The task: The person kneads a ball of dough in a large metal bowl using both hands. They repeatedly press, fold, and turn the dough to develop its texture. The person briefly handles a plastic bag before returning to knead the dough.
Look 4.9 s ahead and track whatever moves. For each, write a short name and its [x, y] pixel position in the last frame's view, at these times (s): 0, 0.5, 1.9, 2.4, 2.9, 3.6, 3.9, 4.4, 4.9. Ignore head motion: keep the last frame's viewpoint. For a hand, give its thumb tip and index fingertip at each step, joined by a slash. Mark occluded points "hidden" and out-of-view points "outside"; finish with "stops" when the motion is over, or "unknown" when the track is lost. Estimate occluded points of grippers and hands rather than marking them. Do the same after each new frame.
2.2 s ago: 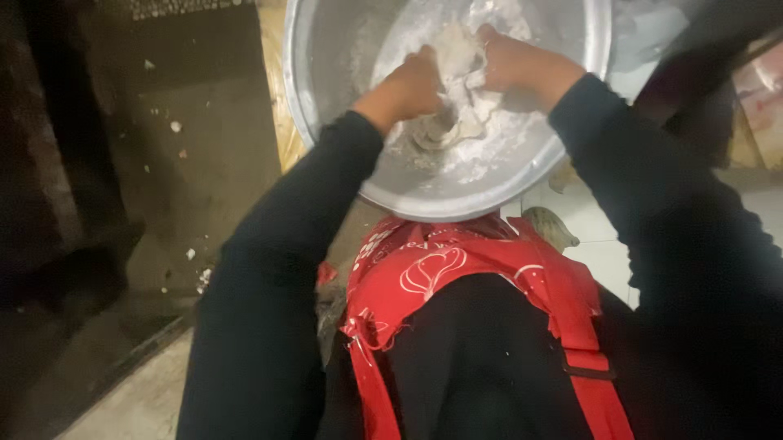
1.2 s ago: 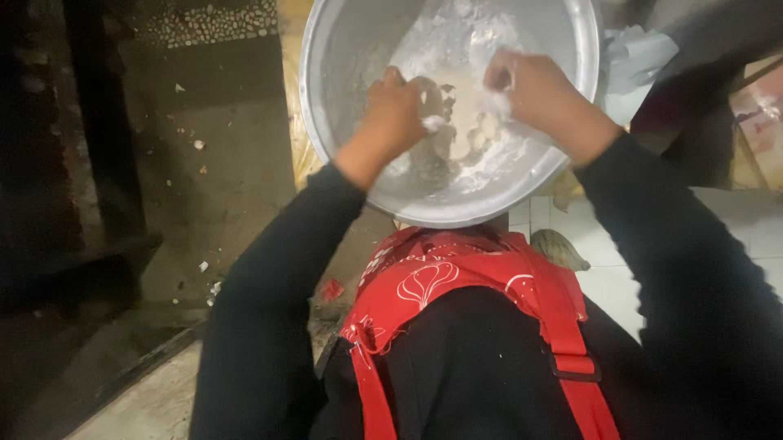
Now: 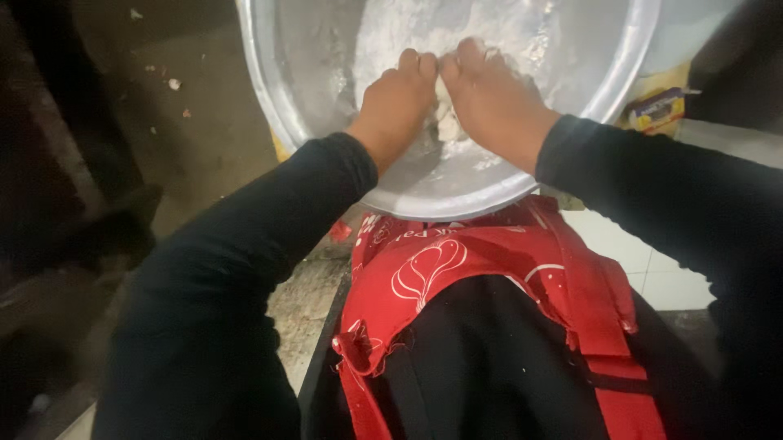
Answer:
floury white dough: [445, 108] [464, 42] [461, 96] [473, 73] [452, 105] [434, 54] [455, 54] [467, 55] [459, 72]
left hand: [420, 93]/[423, 66] [432, 43]/[421, 27] [425, 73]/[428, 42] [420, 96]/[420, 37] [422, 102]/[418, 41] [380, 3]/outside [384, 1]/outside outside outside
right hand: [466, 91]/[451, 65] [478, 20]/[480, 5] [510, 60]/[502, 41] [511, 38]/outside [461, 126]/[426, 72] [435, 11]/outside [458, 30]/[463, 0] [504, 142]/[478, 112] [454, 77]/[471, 9]

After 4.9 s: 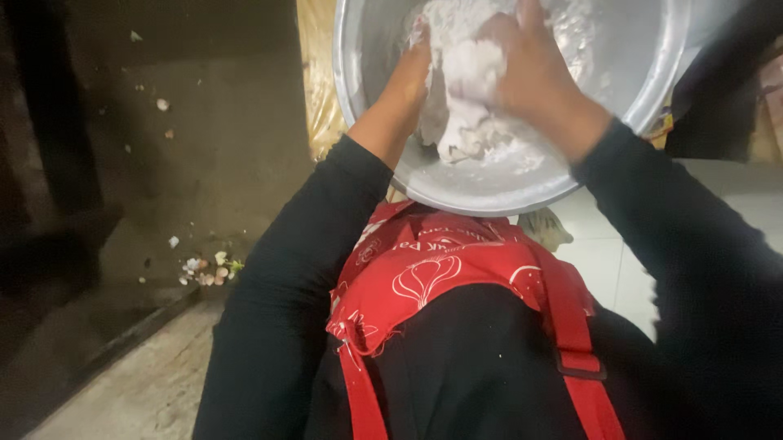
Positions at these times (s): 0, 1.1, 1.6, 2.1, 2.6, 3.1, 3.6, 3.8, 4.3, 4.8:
floury white dough: [467, 95] [464, 92] [467, 62] [474, 89] [454, 91] [471, 93] [459, 96] [455, 88] [468, 69] [482, 80]
left hand: [422, 25]/[431, 36] [445, 37]/[450, 39] [417, 26]/[432, 31] [423, 23]/[429, 32] [410, 17]/[421, 17] [416, 25]/[424, 23] [430, 33]/[429, 40] [421, 26]/[431, 39] [415, 16]/[414, 23] [423, 19]/[422, 27]
right hand: [469, 94]/[487, 39] [457, 72]/[460, 50] [499, 74]/[498, 44] [523, 84]/[513, 65] [435, 100]/[426, 41] [502, 136]/[472, 93] [454, 81]/[449, 54] [450, 76]/[445, 37] [500, 75]/[511, 29] [534, 83]/[533, 28]

